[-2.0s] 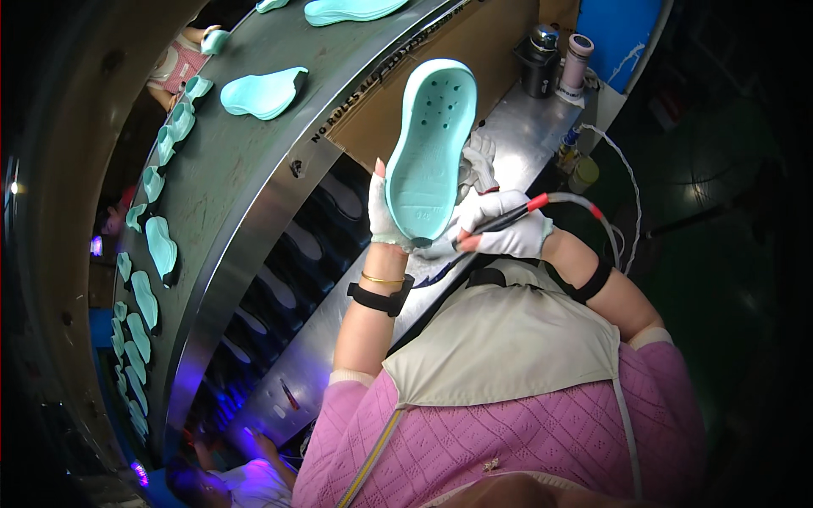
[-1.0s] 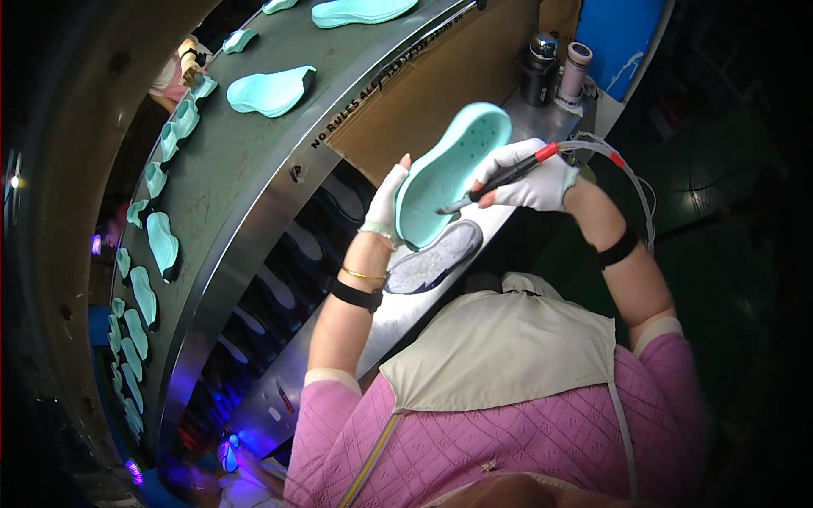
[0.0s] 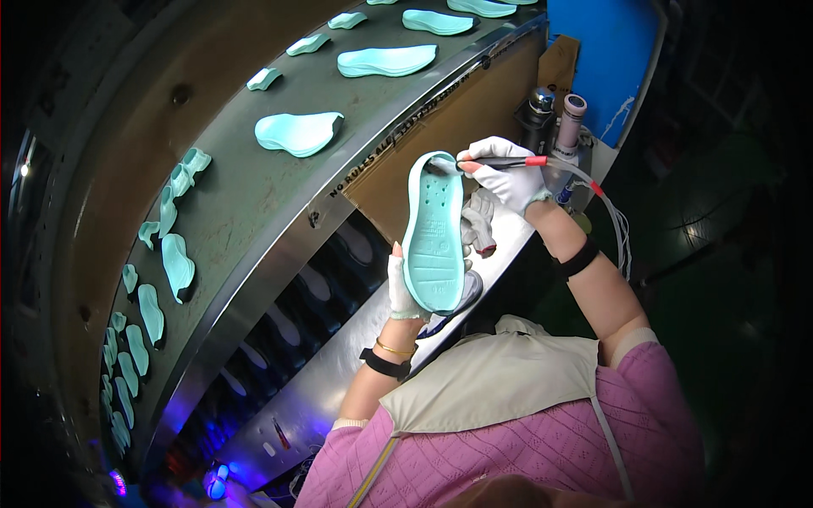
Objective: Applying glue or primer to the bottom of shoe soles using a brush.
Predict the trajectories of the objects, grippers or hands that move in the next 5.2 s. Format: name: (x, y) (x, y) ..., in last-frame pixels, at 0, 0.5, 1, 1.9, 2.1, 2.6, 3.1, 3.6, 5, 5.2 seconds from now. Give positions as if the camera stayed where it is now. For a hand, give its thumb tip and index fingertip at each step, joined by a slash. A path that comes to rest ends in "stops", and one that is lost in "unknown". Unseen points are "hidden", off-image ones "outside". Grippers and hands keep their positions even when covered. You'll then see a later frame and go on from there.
glue brush with red-taped handle and hose: (498, 161) (489, 210) (484, 271) (475, 242) (473, 240) (491, 232) (465, 241) (476, 277) (489, 296) (483, 303)
mint green shoe sole: (436, 232) (417, 234) (399, 221) (250, 195) stops
mint green shoe sole: (177, 264) (177, 264) (177, 264) (176, 258) (196, 267) (381, 322) (438, 283) (416, 301) (419, 267) (423, 267)
left hand: (395, 240)/(444, 227) (381, 243)/(425, 229) (359, 242)/(403, 222) (201, 288)/(189, 280) (190, 300)/(184, 294) (310, 263)/(358, 249) (371, 250)/(414, 224) (353, 263)/(418, 237) (375, 243)/(440, 241) (394, 230)/(438, 233)
right hand: (467, 167)/(467, 160) (468, 218)/(466, 213) (466, 280)/(464, 281) (453, 256)/(452, 244) (450, 255)/(446, 243) (464, 242)/(463, 226) (433, 249)/(430, 231) (447, 295)/(445, 285) (470, 326)/(469, 316) (468, 323)/(466, 318)

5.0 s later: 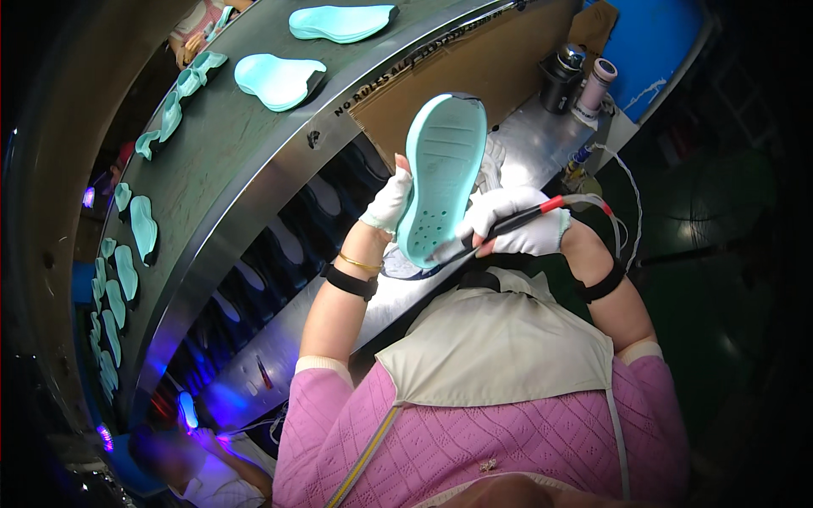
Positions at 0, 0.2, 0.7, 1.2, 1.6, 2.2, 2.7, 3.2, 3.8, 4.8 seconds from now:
glue brush with red-taped handle and hose: (506, 224) (497, 231) (543, 191) (519, 158) (488, 219) (514, 205) (487, 243) (502, 235) (477, 220) (471, 220)
mint green shoe sole: (441, 178) (442, 180) (408, 153) (457, 210) (435, 197) (424, 172) (412, 150) (432, 154) (454, 186) (415, 169)
left hand: (393, 150)/(458, 163) (414, 142)/(457, 155) (354, 144)/(403, 124) (421, 190)/(468, 179) (395, 179)/(437, 160) (372, 188)/(425, 155) (365, 175)/(424, 146) (373, 156)/(427, 150) (412, 168)/(429, 167) (370, 190)/(414, 174)
right hand: (481, 252)/(482, 241) (478, 249)/(479, 243) (510, 204)/(510, 201) (479, 159)/(485, 146) (460, 215)/(459, 204) (473, 211)/(472, 203) (452, 250)/(454, 239) (464, 261)/(461, 246) (467, 248)/(456, 234) (435, 227)/(435, 222)

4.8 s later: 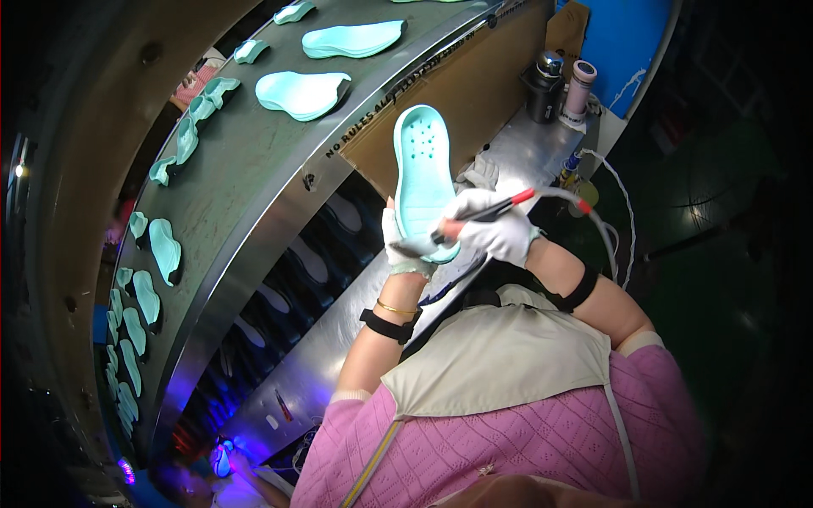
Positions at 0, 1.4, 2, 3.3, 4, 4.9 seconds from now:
glue brush with red-taped handle and hose: (483, 213) (489, 226) (506, 201) (497, 212) (498, 197) (484, 224)
mint green shoe sole: (426, 182) (415, 176) (253, 162) (249, 137) stops
mint green shoe sole: (165, 249) (165, 249) (165, 249) (169, 244) (394, 299) (428, 249)
left hand: (388, 200)/(425, 184) (368, 200)/(406, 181) (242, 193)/(287, 147) (179, 295)/(173, 283) (319, 247)/(362, 224) (354, 208)/(413, 181)
right hand: (451, 223)/(451, 219) (472, 236)/(467, 233) (481, 210)/(473, 208) (469, 226)/(467, 217) (466, 210)/(465, 196) (448, 240)/(445, 225)

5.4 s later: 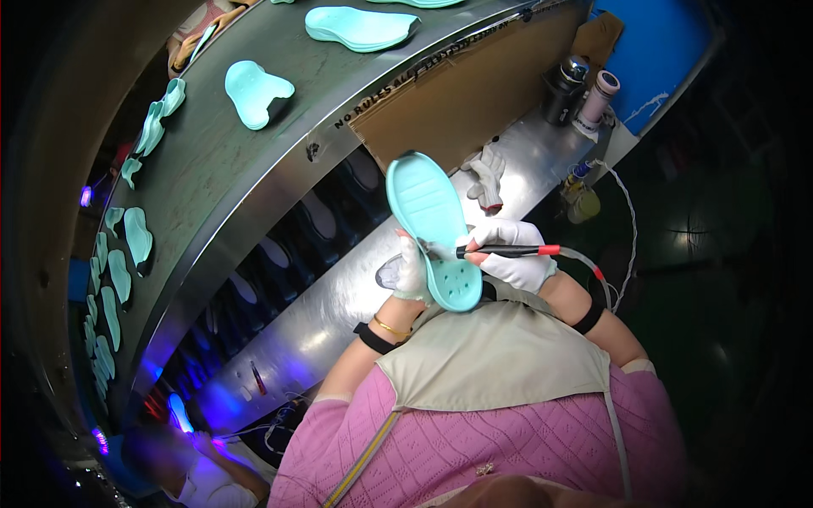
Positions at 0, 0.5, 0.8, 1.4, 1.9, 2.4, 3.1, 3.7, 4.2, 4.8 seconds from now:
glue brush with red-taped handle and hose: (506, 250) (512, 239) (506, 239) (497, 250) (525, 206) (502, 208) (517, 228) (501, 263) (510, 257) (479, 260)
mint green shoe sole: (433, 231) (399, 193) (426, 197) (440, 207) (419, 222) (447, 227) (435, 205) (432, 180) (446, 190) (458, 203)
left hand: (400, 232)/(453, 219) (353, 206)/(426, 169) (366, 187)/(446, 176) (427, 174)/(455, 180) (382, 202)/(427, 190) (401, 205)/(444, 194) (382, 199)/(442, 180) (380, 196)/(434, 172) (386, 187)/(434, 182) (412, 187)/(429, 178)
right hand: (473, 256)/(472, 249) (473, 250)/(476, 236) (476, 270)/(473, 257) (474, 269)/(475, 264) (487, 207)/(492, 194) (463, 206)/(466, 191) (479, 229)/(480, 221) (463, 275)/(462, 265) (468, 266)/(469, 257) (458, 287)/(451, 274)

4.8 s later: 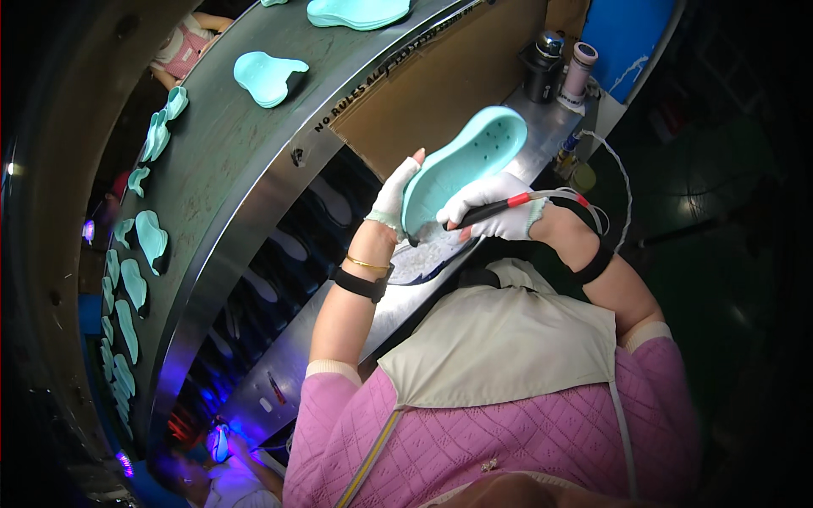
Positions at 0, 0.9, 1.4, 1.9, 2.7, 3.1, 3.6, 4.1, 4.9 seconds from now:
glue brush with red-taped handle and hose: (483, 212) (486, 204) (500, 143) (501, 173) (471, 211) (518, 145) (501, 162) (480, 175) (450, 175)
mint green shoe sole: (457, 168) (421, 157) (425, 166) (416, 172) (440, 189) (279, 123) (217, 137) stops
mint green shoe sole: (151, 239) (151, 239) (151, 239) (151, 239) (151, 239) (151, 239) (151, 239) (145, 231) (365, 288)
left hand: (413, 158)/(428, 151) (381, 163)/(427, 149) (381, 177)/(431, 157) (370, 184)/(418, 169) (402, 176)/(423, 171) (230, 167)/(296, 121) (263, 183)/(267, 158) (182, 232)/(177, 234) (285, 234)/(336, 203)
right hand: (466, 240)/(458, 227) (450, 218)/(452, 214) (465, 145)/(470, 144) (473, 183)/(468, 173) (469, 232)/(463, 228) (486, 159)/(482, 156) (475, 173)/(469, 168) (456, 192)/(454, 178) (427, 195)/(420, 175)

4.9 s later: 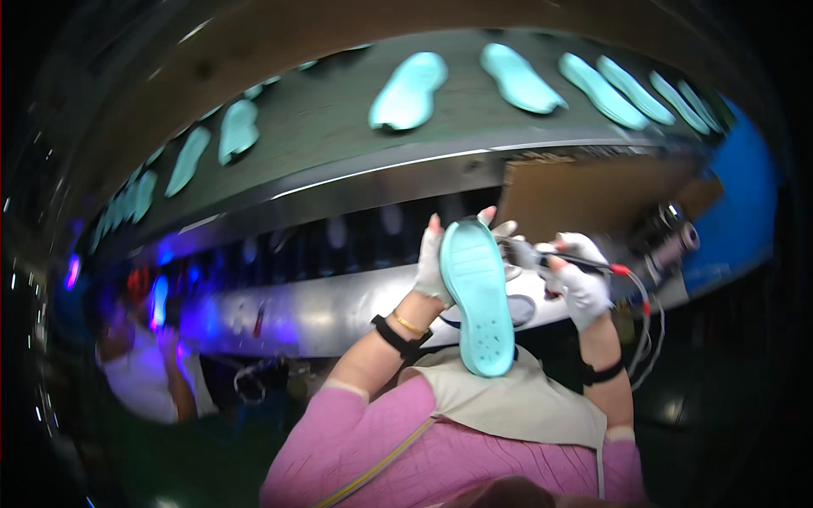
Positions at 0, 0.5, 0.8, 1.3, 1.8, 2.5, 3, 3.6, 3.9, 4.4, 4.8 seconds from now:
glue brush with red-taped handle and hose: (578, 262) (570, 272) (556, 298) (565, 327) (579, 323) (565, 333) (574, 325) (608, 321) (603, 315) (572, 323) (554, 340)
mint green shoe sole: (478, 296) (532, 289) (516, 286) (524, 284) (517, 247) (542, 278) (542, 267) (502, 256) (530, 304) (534, 301) (526, 278)
left hand: (436, 210)/(493, 219) (493, 228)/(536, 232) (481, 217)/(534, 230) (494, 266)/(538, 277) (473, 234)/(538, 230) (536, 239)/(549, 260) (534, 226)/(552, 251) (472, 199)/(526, 221) (512, 260)/(543, 279) (506, 247)/(545, 258) (493, 230)/(538, 241)
right hand: (555, 263)/(558, 246) (542, 264)/(551, 247) (534, 289)/(537, 275) (541, 318)/(544, 311) (545, 317)/(552, 310) (533, 346)/(539, 337) (547, 330)/(550, 327) (578, 318)/(584, 308) (579, 299)/(584, 292) (550, 307)/(556, 300) (536, 328)/(539, 323)

